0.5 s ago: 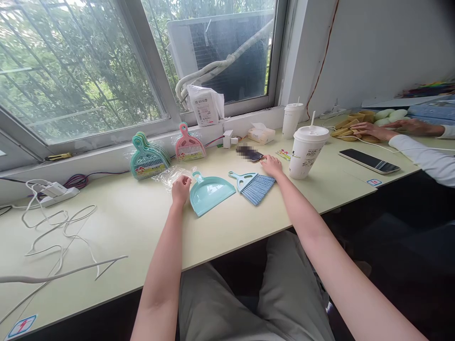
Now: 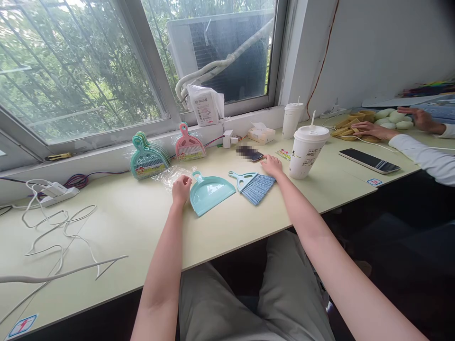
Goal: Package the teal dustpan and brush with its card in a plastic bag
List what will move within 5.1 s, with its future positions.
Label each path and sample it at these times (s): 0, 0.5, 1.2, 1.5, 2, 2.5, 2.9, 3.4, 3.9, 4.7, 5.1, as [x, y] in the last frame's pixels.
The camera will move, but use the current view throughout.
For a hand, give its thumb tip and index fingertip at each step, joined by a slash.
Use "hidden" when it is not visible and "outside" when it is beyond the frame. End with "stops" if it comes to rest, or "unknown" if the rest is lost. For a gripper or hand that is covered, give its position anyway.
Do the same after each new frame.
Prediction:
teal dustpan: [210, 193] [210, 193] [210, 193] [210, 193] [210, 193] [210, 193] [210, 193] [208, 191] [229, 189] [238, 187] [237, 187]
small teal brush with blue bristles: [252, 186] [252, 186] [252, 186] [252, 186] [252, 186] [252, 186] [252, 186] [246, 182] [240, 181] [240, 186] [238, 185]
left hand: [190, 179]/[191, 182] [190, 180]/[192, 182] [191, 180]/[192, 182] [191, 180]/[192, 182] [191, 180]/[192, 182] [191, 180]/[193, 182] [192, 180]/[193, 182] [193, 184]/[192, 189] [218, 187]/[215, 198] [218, 190]/[224, 189] [218, 188]/[227, 186]
right hand: [262, 161]/[264, 158] [262, 161]/[264, 157] [262, 162]/[264, 158] [262, 162]/[264, 158] [262, 162]/[263, 158] [262, 163]/[263, 158] [262, 162]/[263, 158] [237, 180]/[242, 178] [232, 176]/[234, 175] [227, 187]/[224, 184] [228, 186]/[225, 180]

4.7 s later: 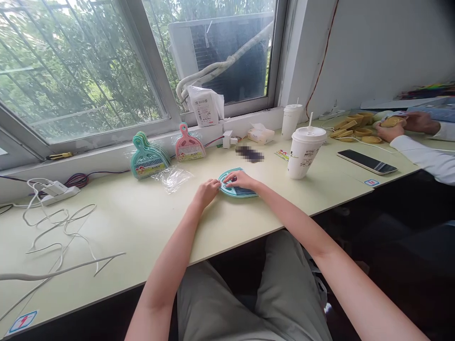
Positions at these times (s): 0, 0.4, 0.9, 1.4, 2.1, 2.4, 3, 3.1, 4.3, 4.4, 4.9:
teal dustpan: [237, 187] [236, 187] [219, 176] [203, 177] [200, 177] [201, 178] [208, 178] [208, 178] [223, 176] [220, 173] [218, 170]
small teal brush with blue bristles: [238, 186] [236, 185] [221, 177] [203, 177] [200, 177] [201, 178] [207, 177] [207, 178] [222, 175] [219, 172] [216, 170]
colorful printed card: [282, 154] [282, 154] [282, 154] [279, 157] [257, 167] [228, 191] [234, 198] [234, 199] [229, 182] [228, 178] [227, 175]
left hand: [216, 190]/[222, 189] [217, 187]/[225, 185] [218, 179]/[210, 166] [196, 178]/[194, 176] [194, 179]/[191, 177] [194, 178]/[191, 176] [199, 180]/[196, 176] [200, 180]/[196, 176] [223, 184]/[216, 178] [222, 181]/[216, 176] [223, 181]/[215, 171]
right hand: [225, 186]/[223, 184] [227, 186]/[223, 180] [233, 159]/[230, 159] [270, 164]/[274, 161] [254, 170]/[254, 170] [228, 185]/[225, 183] [232, 188]/[231, 183] [232, 189]/[231, 184] [232, 169]/[234, 164] [234, 164]/[241, 156] [225, 172]/[225, 174]

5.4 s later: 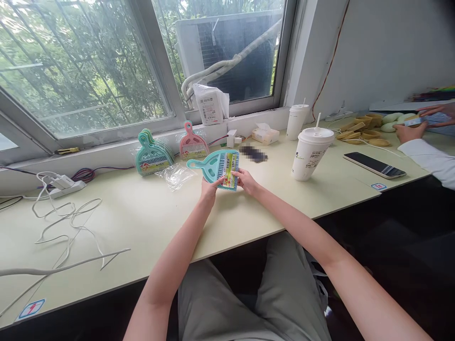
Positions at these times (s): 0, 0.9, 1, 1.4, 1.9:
teal dustpan: [220, 167] [222, 166] [225, 165] [225, 169] [229, 171]
clear plastic bag: [176, 175] [176, 175] [176, 175] [186, 172] [190, 177]
left hand: [225, 177]/[217, 169] [217, 170]/[218, 170] [203, 168]/[211, 172] [202, 178]/[204, 184] [200, 183]/[206, 182]

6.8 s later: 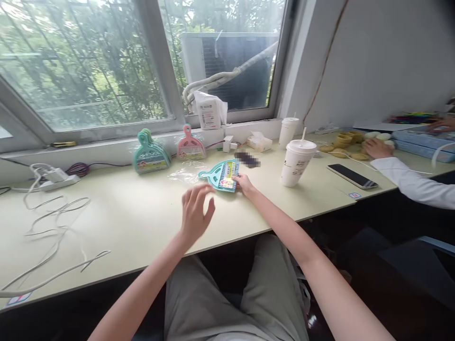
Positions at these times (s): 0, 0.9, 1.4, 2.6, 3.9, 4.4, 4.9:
teal dustpan: [223, 175] [223, 175] [219, 173] [219, 165] [226, 157] [220, 160] [219, 163]
small teal brush with blue bristles: [221, 174] [222, 175] [218, 172] [218, 163] [226, 156] [220, 160] [219, 162]
colorful printed card: [230, 175] [231, 174] [226, 172] [226, 168] [231, 165] [227, 170] [226, 170]
clear plastic bag: [185, 174] [185, 172] [195, 159] [205, 161] [228, 160] [223, 163] [221, 165]
left hand: [211, 195]/[211, 185] [188, 181]/[193, 179] [198, 181]/[206, 170] [215, 172]/[218, 167] [226, 175]/[226, 171] [222, 177]/[214, 169] [218, 177]/[209, 168]
right hand: [231, 178]/[229, 176] [232, 177]/[230, 175] [226, 175]/[226, 173] [226, 172]/[226, 170] [231, 168]/[230, 166] [228, 171]/[227, 169] [227, 171]/[225, 169]

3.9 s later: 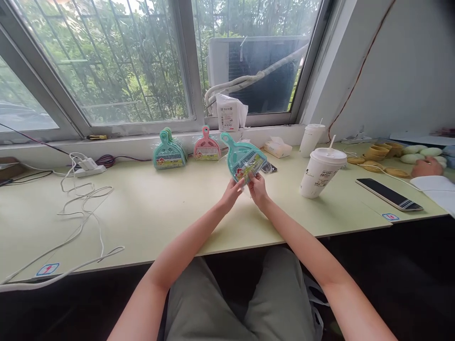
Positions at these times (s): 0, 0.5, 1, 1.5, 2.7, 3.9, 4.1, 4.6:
teal dustpan: [245, 160] [238, 162] [237, 165] [238, 164] [233, 166] [224, 175] [227, 178] [230, 180]
small teal brush with blue bristles: [245, 159] [238, 162] [237, 164] [238, 164] [232, 165] [223, 173] [225, 175] [229, 178]
colorful printed card: [249, 169] [245, 173] [243, 173] [245, 173] [238, 176] [227, 181] [228, 183] [231, 185]
clear plastic bag: [248, 163] [242, 165] [239, 167] [240, 167] [235, 170] [224, 178] [227, 181] [230, 183]
left hand: [243, 178]/[243, 174] [239, 180]/[231, 171] [234, 179]/[226, 170] [236, 180]/[228, 171] [229, 183]/[223, 168] [216, 183]/[220, 178] [218, 187]/[223, 183] [221, 189]/[225, 187]
right hand: [249, 172]/[248, 169] [245, 175]/[245, 173] [244, 175]/[243, 172] [245, 176]/[245, 172] [247, 172]/[247, 174] [247, 177]/[244, 178] stops

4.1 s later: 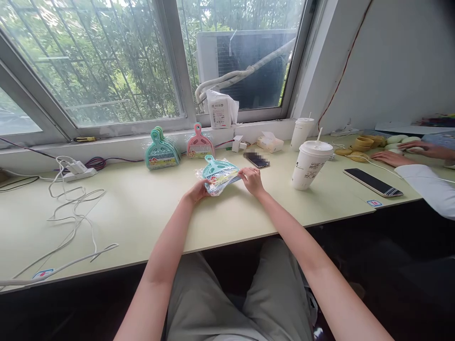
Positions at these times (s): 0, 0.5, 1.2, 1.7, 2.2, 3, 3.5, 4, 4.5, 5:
teal dustpan: [220, 174] [223, 176] [224, 179] [234, 165] [231, 169] [228, 170] [229, 169] [231, 172] [231, 172] hidden
small teal brush with blue bristles: [218, 171] [222, 174] [223, 177] [234, 163] [231, 167] [228, 168] [229, 167] [231, 170] [231, 170] hidden
colorful printed card: [221, 179] [225, 182] [225, 186] [234, 171] [231, 176] [230, 178] [231, 177] [233, 180] [232, 180] hidden
clear plastic bag: [220, 177] [223, 179] [224, 182] [234, 168] [231, 171] [228, 172] [229, 171] [231, 174] [231, 174] hidden
left hand: [212, 183]/[216, 180] [214, 186]/[218, 183] [216, 192]/[219, 185] [227, 184]/[212, 163] [222, 181]/[220, 179] [220, 175]/[217, 172] [219, 174]/[217, 172] [226, 181]/[223, 175] [223, 182]/[222, 175] [200, 179]/[203, 176]
right hand: [239, 173]/[237, 176] [239, 173]/[239, 175] [238, 182]/[238, 173] [245, 175]/[247, 168] [242, 177]/[244, 171] [243, 176]/[243, 170] [243, 176]/[244, 170] [244, 174]/[244, 170] [242, 179]/[244, 170] unknown

